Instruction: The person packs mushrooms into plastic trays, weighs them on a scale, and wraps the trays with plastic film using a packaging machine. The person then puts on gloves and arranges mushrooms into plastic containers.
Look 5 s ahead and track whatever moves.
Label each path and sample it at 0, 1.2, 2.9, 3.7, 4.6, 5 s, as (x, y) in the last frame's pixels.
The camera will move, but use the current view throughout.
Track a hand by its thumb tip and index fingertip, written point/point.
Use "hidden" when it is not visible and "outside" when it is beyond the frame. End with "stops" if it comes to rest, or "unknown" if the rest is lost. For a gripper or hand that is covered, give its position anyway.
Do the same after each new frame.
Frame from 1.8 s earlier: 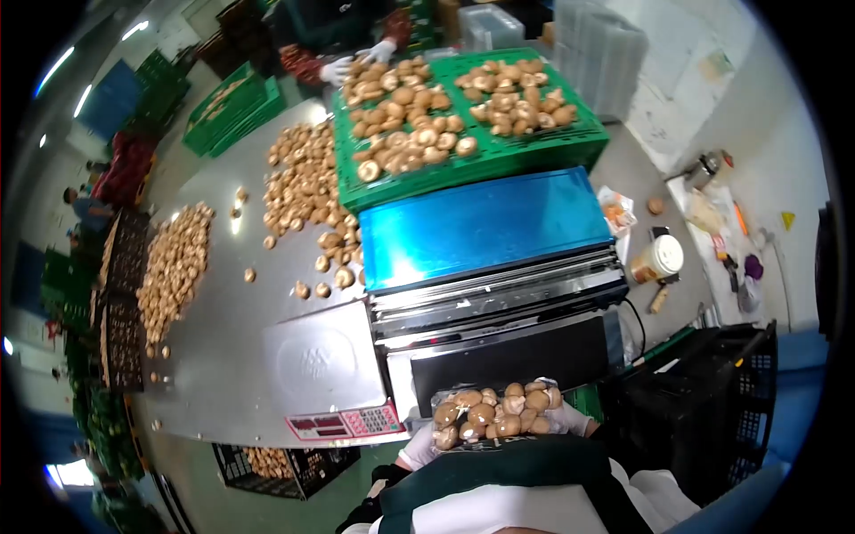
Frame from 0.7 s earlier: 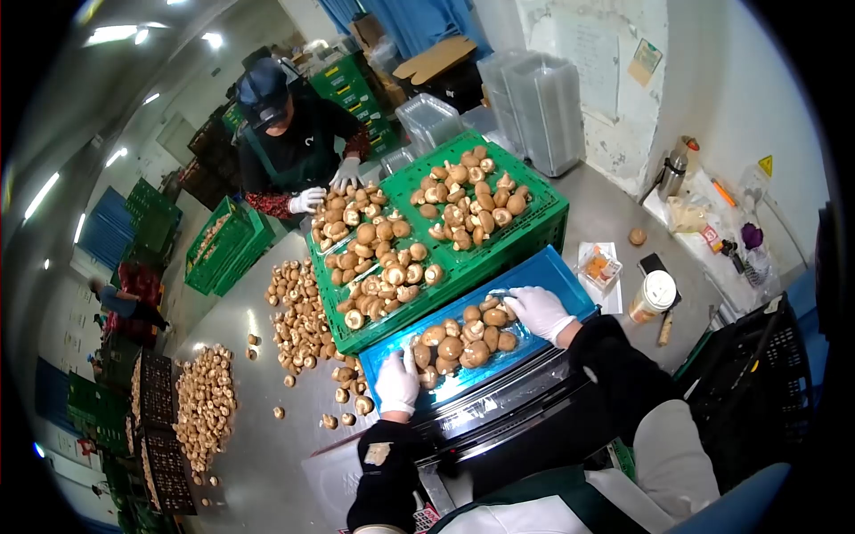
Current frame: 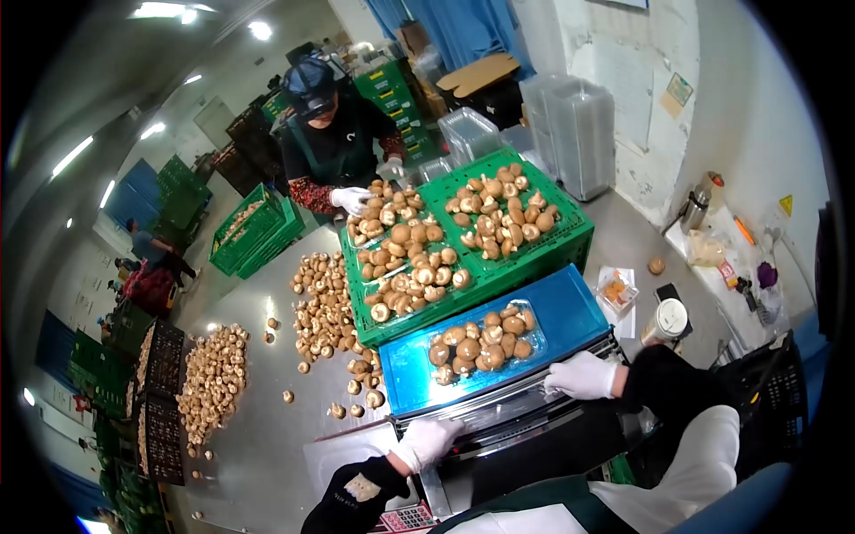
clear tray of brown mushrooms: (482, 343) (481, 357) (517, 504) (570, 526) (732, 441) hidden
clear plastic wrapping film: (505, 406) (479, 340) (506, 406) stops
left hand: (454, 436)/(458, 429) (438, 341)/(440, 332) (465, 524)/outside (580, 463)/(578, 469) (534, 450)/(539, 450) (482, 449)/(491, 450)
right hand: (559, 388)/(554, 388) (509, 313)/(498, 274) (579, 486)/(572, 492) (602, 531)/(595, 506) (740, 466)/(734, 469) (762, 320)/(762, 310)

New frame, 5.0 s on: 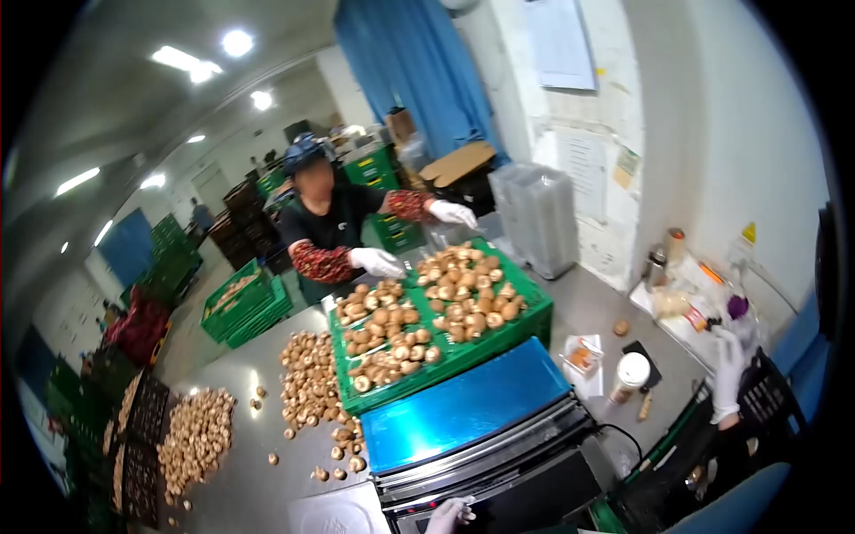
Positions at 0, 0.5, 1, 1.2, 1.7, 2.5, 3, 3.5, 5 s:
clear tray of brown and white mushrooms: (394, 362) (392, 363) (413, 393) (444, 411) (452, 416) (452, 416) (455, 420) (468, 463) outside
clear plastic wrapping film: (488, 467) (488, 467) (488, 467) (488, 467) (478, 461) (443, 384) (457, 413) (479, 464) (480, 462)
left hand: (457, 500)/(466, 501) (351, 395)/(346, 391) (374, 425)/(371, 417) (403, 443)/(400, 435) (415, 476)/(430, 465) (391, 404)/(388, 389) (415, 410)/(413, 393) (403, 449)/(429, 456) outside
right hand: (718, 346)/(717, 338) (442, 356)/(441, 346) (469, 389)/(470, 387) (499, 407)/(499, 404) (530, 431)/(511, 437) (479, 385)/(476, 369) (469, 384)/(470, 374) (517, 416)/(503, 441) (543, 533)/outside

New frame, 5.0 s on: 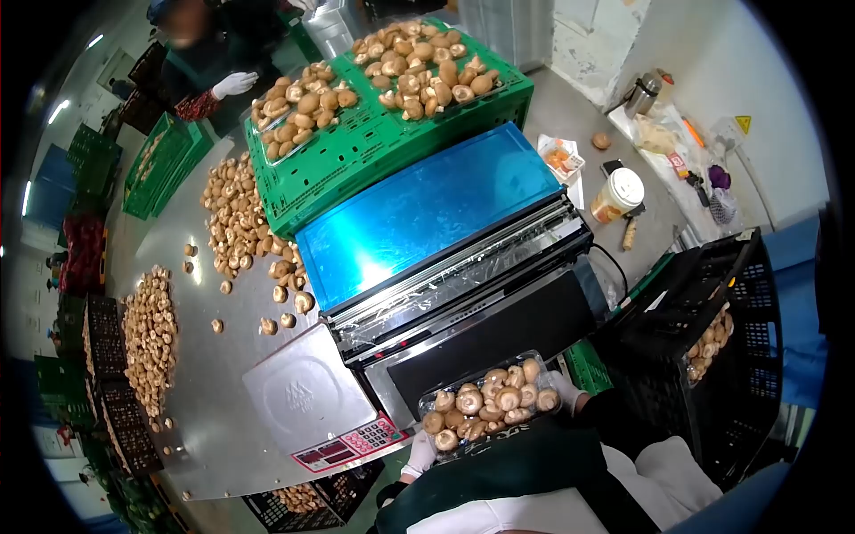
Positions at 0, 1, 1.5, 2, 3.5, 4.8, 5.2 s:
clear tray of brown and white mushrooms: (488, 405) (474, 407) (456, 408) (443, 380) stops
pale mushroom: hidden hidden hidden hidden hidden (461, 364) (271, 479)
left hand: (434, 427)/(443, 426) (427, 403)/(454, 402) (366, 420)/(386, 389) (456, 380)/(444, 353) (480, 351)/(479, 348) (446, 368)/(439, 338) (266, 482)/(266, 474)
right hand: (532, 374)/(523, 382) (565, 335)/(530, 347) (529, 328)/(499, 344) (479, 355)/(484, 318) (495, 348)/(496, 348) (470, 383)/(460, 354) (449, 355)/(440, 344)

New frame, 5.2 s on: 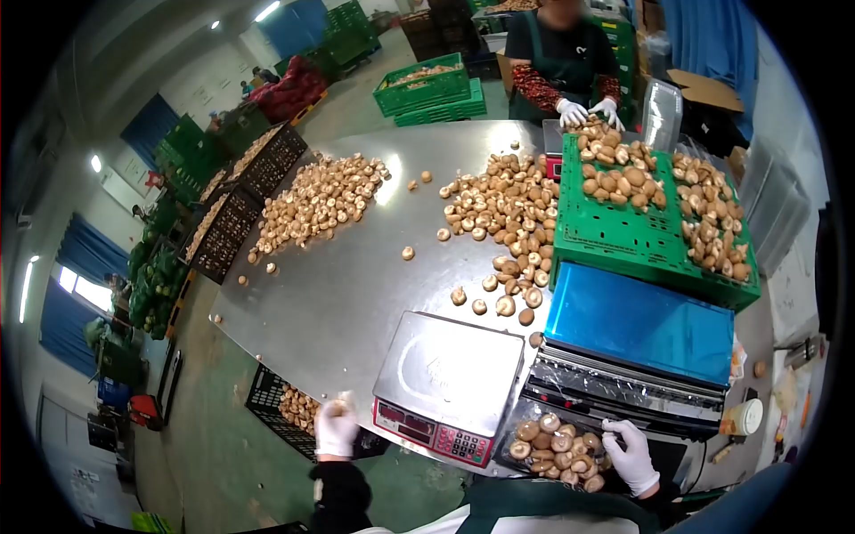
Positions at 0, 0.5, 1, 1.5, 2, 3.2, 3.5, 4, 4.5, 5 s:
clear tray of brown and white mushrooms: (558, 449) (558, 449) (558, 449) (558, 449) (558, 449) (558, 449) (574, 453) (593, 423) (652, 331) (663, 333)
brown mushroom: hidden hidden hidden (577, 414) (610, 467) hidden hidden hidden hidden hidden
left hand: (338, 399)/(344, 393) (467, 258)/(468, 251) (513, 230)/(505, 223) (571, 418)/(584, 398) (602, 468)/(607, 453) (605, 441)/(604, 438) (562, 423)/(566, 416) (535, 408)/(536, 400) (595, 318)/(593, 308) (583, 383)/(591, 381)
right hand: (605, 439)/(607, 427) (611, 427)/(612, 419) (631, 463)/(635, 458) (628, 471)/(633, 463) (606, 476)/(618, 462) (602, 451)/(608, 451) (627, 461)/(627, 457) (653, 448)/(654, 435) (697, 357)/(694, 355) (683, 404)/(679, 403)

